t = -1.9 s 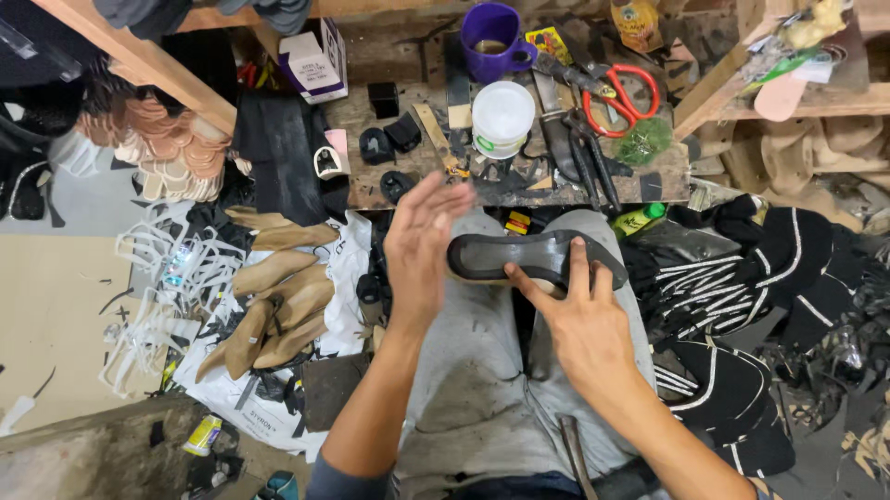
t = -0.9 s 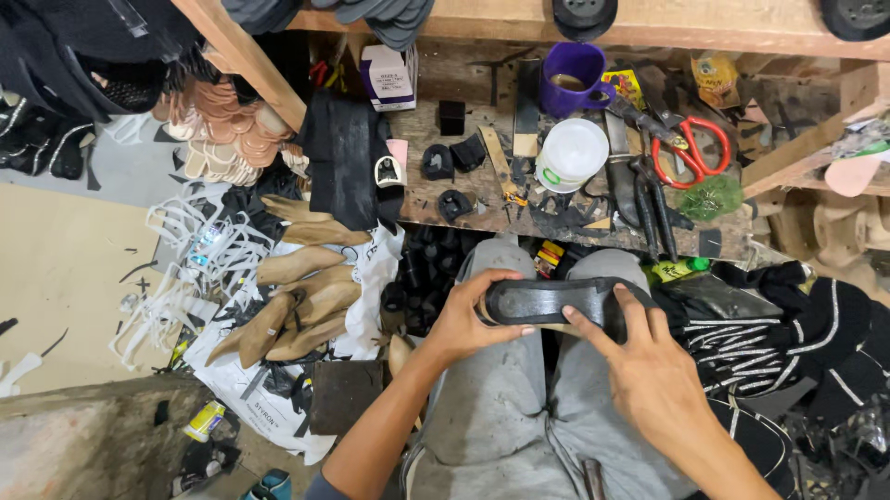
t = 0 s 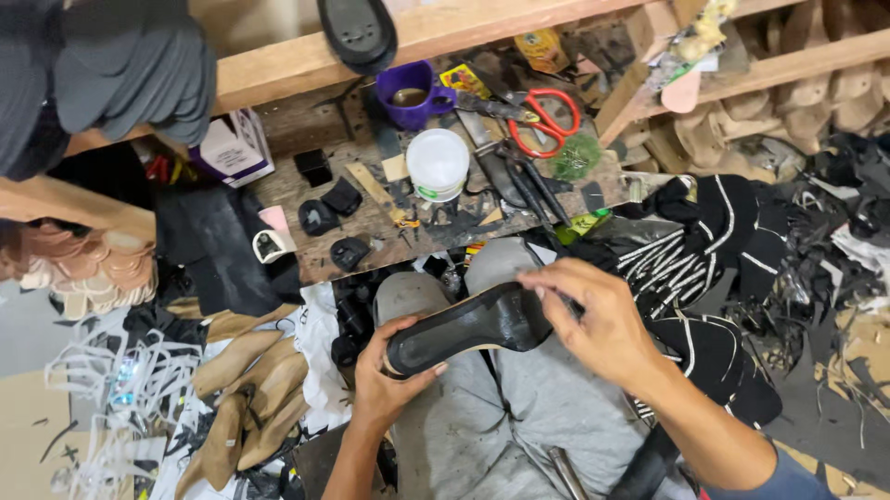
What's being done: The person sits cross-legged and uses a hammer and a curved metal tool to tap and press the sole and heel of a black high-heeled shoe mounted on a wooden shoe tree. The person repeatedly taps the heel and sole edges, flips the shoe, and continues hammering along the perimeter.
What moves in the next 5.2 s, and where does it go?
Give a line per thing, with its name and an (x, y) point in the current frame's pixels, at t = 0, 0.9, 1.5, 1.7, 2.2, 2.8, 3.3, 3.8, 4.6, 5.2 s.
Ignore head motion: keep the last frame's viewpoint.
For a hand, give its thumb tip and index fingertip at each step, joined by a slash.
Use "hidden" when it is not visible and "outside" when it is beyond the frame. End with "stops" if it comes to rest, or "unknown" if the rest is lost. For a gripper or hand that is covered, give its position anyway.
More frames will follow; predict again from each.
wooden shoe last with black insole: (469, 329) (488, 322) (495, 320) (493, 321) (494, 321) (492, 306) (485, 303) (480, 302) (499, 300) (496, 300)
white plastic jar: (438, 165) (415, 158) (354, 147) (356, 156) stops
cobbler's hammer with black handle: (633, 479) (633, 479) (633, 479) (633, 479) (633, 479) (633, 479) (633, 479) (633, 479) (603, 445) (574, 397)
left hand: (444, 369)/(415, 319) (451, 365)/(426, 316) (455, 363)/(431, 314) (456, 363)/(431, 313) (455, 364)/(430, 314) (466, 344)/(442, 292) (466, 343)/(442, 291) stops
right hand: (548, 295)/(526, 278) (407, 188)/(401, 130) (358, 174)/(337, 127) (409, 135)/(400, 124) (408, 172)/(407, 165) (480, 298)/(468, 291) (458, 319)/(451, 308) (458, 325)/(453, 316) (639, 454)/(608, 415) (532, 378)/(536, 368)

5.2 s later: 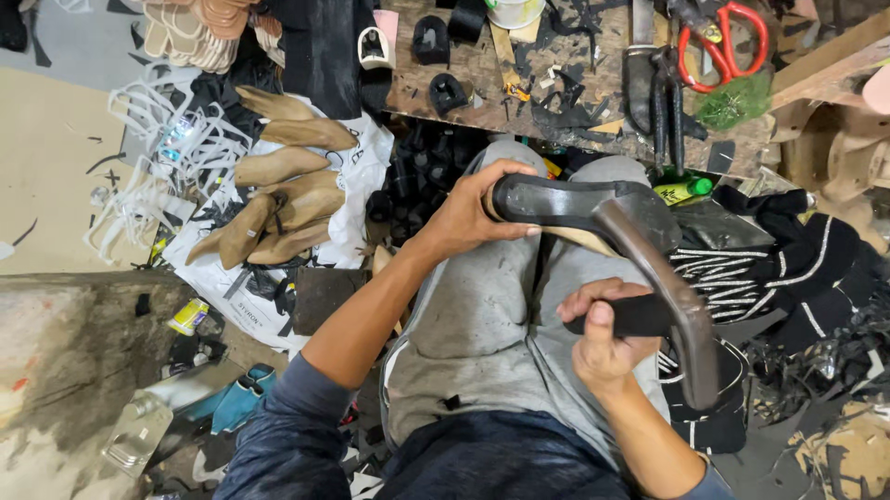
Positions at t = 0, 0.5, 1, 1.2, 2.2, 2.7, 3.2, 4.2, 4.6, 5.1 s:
wooden shoe last with black insole: (581, 211) (587, 209) (602, 204) (635, 269) (548, 283) (498, 239) (555, 378) (572, 347) (558, 346) (583, 351)
cobbler's hammer with black handle: (651, 314) (581, 269) (621, 441) stops
black shoe upper with rhinestone strap: hidden hidden hidden hidden hidden hidden (786, 416) (755, 395) (729, 386) (786, 431)
left hand: (533, 235)/(535, 178) (533, 230)/(535, 175) (613, 230)/(669, 169) (653, 323)/(649, 199) (525, 250)/(557, 170) (455, 174)/(513, 161) (545, 340)/(573, 308) (553, 390)/(575, 303) (548, 395)/(551, 301) (568, 399)/(579, 308)
right hand: (585, 295)/(591, 289) (556, 270)/(572, 238) (654, 378)/(661, 363) (591, 375)/(666, 325) (526, 371)/(585, 314) (624, 324)/(618, 275) (587, 325)/(594, 302) (718, 362)/(708, 367) (700, 382)/(731, 417) (783, 455)/(801, 469)

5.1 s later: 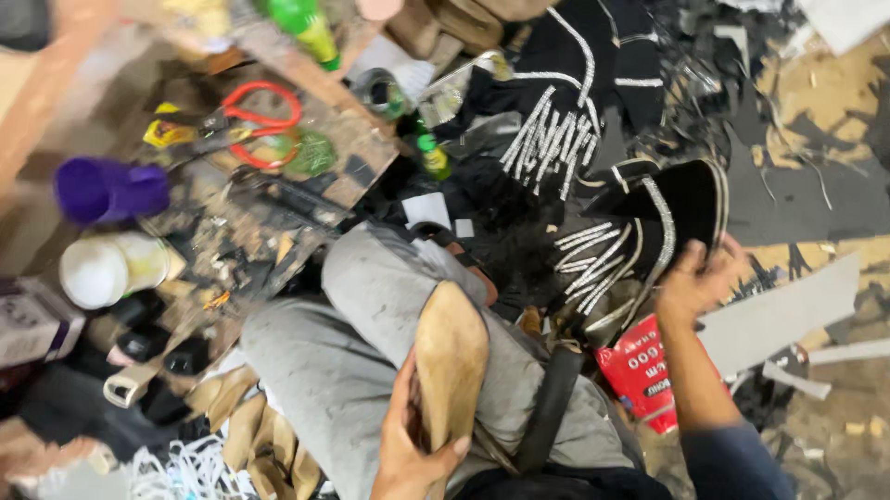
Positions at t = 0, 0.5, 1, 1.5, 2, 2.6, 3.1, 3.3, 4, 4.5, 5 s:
wooden shoe last with black insole: (448, 382) (400, 429) (415, 423) (393, 487) (438, 458) (438, 497) outside (456, 497) outside outside (453, 497)
black shoe upper with rhinestone strap: (667, 222) (556, 125) (258, 466) (296, 470) (354, 424) (340, 461) (320, 466) (366, 445) (406, 467) (368, 448) (364, 445)
left hand: (463, 441)/(419, 349) (428, 454)/(361, 418) (357, 475)/(353, 446) (334, 499)/(349, 493) (364, 479)/(381, 489) outside outside outside outside outside outside
right hand: (699, 230)/(722, 224) (685, 165)/(685, 162) (370, 365)/(353, 333) (408, 386)/(397, 377) (469, 393)/(470, 392) (435, 436)/(424, 427) (428, 430)/(414, 414) (463, 427)/(444, 411) (491, 438)/(465, 415) (458, 428)/(443, 420) (456, 423)/(442, 418)

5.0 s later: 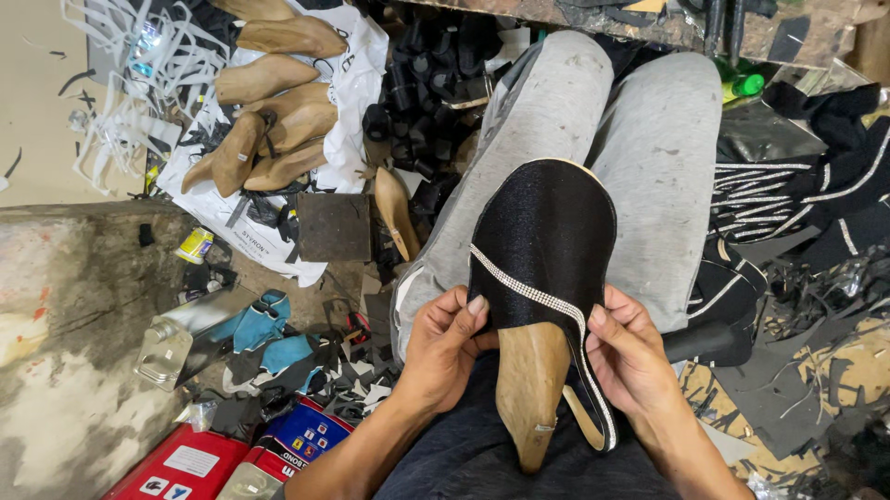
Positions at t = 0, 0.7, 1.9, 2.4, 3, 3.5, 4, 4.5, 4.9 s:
wooden shoe last with black insole: (534, 350) (445, 401) (656, 96) (670, 107) (643, 108) (632, 116) (627, 103) (626, 107) (617, 114)
cobbler's hammer with black handle: (654, 365) (654, 365) (654, 365) (654, 365) (654, 365) (654, 365) (654, 365) (654, 365) (629, 367)
black shoe upper with rhinestone strap: (545, 250) (450, 313) (701, 99) (731, 116) (714, 109) (685, 111) (666, 111) (690, 98) (682, 123)
left hand: (475, 304)/(474, 319) (466, 334)/(491, 328) (575, 123)/(565, 101) (653, 131)/(656, 108) (618, 145)/(657, 78) (614, 140)/(662, 80) (605, 140)/(651, 35) (606, 139)/(649, 39) (598, 158)/(612, 70)
right hand: (594, 311)/(578, 295) (538, 339)/(544, 334) outside (650, 157)/(699, 95) (654, 137)/(669, 130) (629, 126)/(707, 31) (662, 98)/(667, 84) (632, 145)/(648, 89) (636, 392)/(628, 328)

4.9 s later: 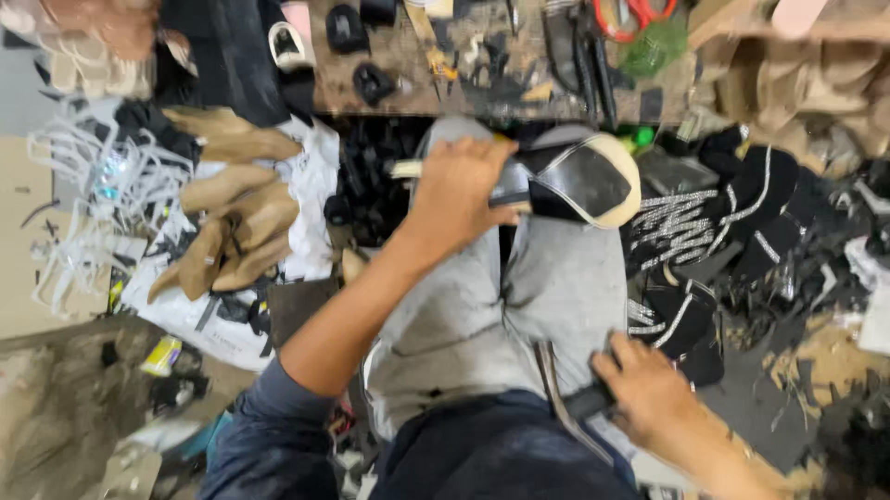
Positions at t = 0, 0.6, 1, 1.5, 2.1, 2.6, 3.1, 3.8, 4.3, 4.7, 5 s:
wooden shoe last with black insole: (526, 183) (529, 180) (528, 179) (553, 191) (470, 171) (498, 218) (468, 158) (454, 104) (456, 104) (473, 116) (480, 123)
cobbler's hammer with black handle: (591, 400) (595, 233) (591, 256) (614, 454) stops
black shoe upper with rhinestone strap: (577, 183) (591, 174) (588, 176) (578, 115) (434, 79) (467, 103) (423, 100) (444, 79) (453, 85) (472, 96) (481, 107)
black-handled lasting pincers: (592, 69) (592, 69) (592, 69) (592, 69) (592, 69) (592, 69) (592, 69) (588, 40) (634, 1) (646, 10) (652, 135)
left hand: (520, 219)/(513, 152) (521, 215)/(515, 150) (523, 214)/(514, 151) (572, 192)/(554, 91) (402, 103)/(492, 120) (385, 131)/(516, 101) (405, 83)/(416, 52) (448, 63)/(436, 27) (459, 79)/(438, 27) (477, 91)/(460, 38) (488, 111)/(473, 49)
right hand: (608, 425)/(587, 364) (569, 240)/(587, 214) (562, 254)/(573, 226) (645, 337)/(638, 337) (570, 284)/(556, 289) (493, 321)/(537, 250) (569, 225)/(469, 283) (579, 62)/(587, 45) (645, 6)/outside outside (618, 151)/(610, 136)

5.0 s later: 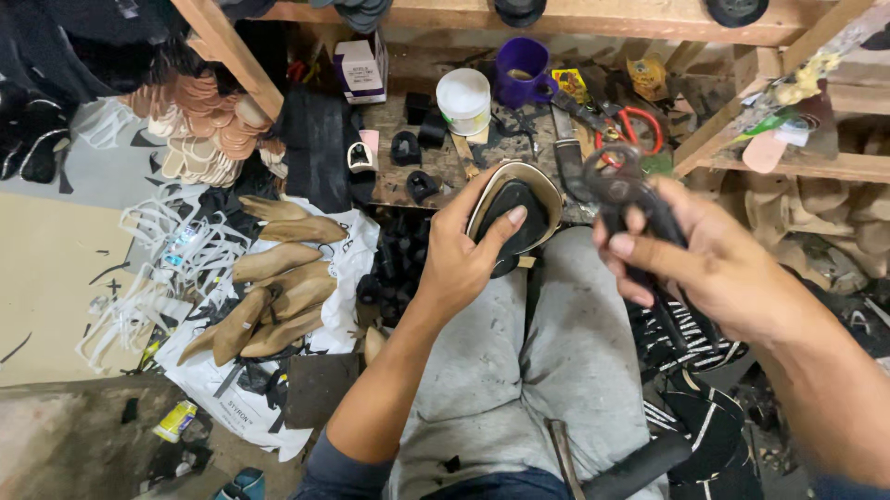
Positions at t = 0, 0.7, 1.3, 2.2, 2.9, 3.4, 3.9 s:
wooden shoe last with black insole: (512, 222) (543, 259) (526, 239) (530, 239) (519, 241) (511, 225) (544, 290)
black shoe upper with rhinestone strap: (513, 211) (543, 247) (530, 222) (531, 225) (524, 228) (508, 214) (529, 264)
black-handled lasting pincers: (642, 236) (625, 288) (570, 247) (578, 250) (544, 260) (543, 313) (538, 460)
left hand: (519, 214)/(509, 172) (553, 260)/(564, 209) (541, 241)/(540, 178) (543, 239)/(547, 187) (511, 240)/(538, 184) (495, 196)/(483, 132) (509, 213)/(506, 145)
right hand: (619, 248)/(613, 237) (617, 302)/(602, 294) (552, 270)/(573, 261) (566, 289)/(578, 263) (532, 287)/(558, 268) (541, 346)/(544, 329) (626, 386)/(552, 376)

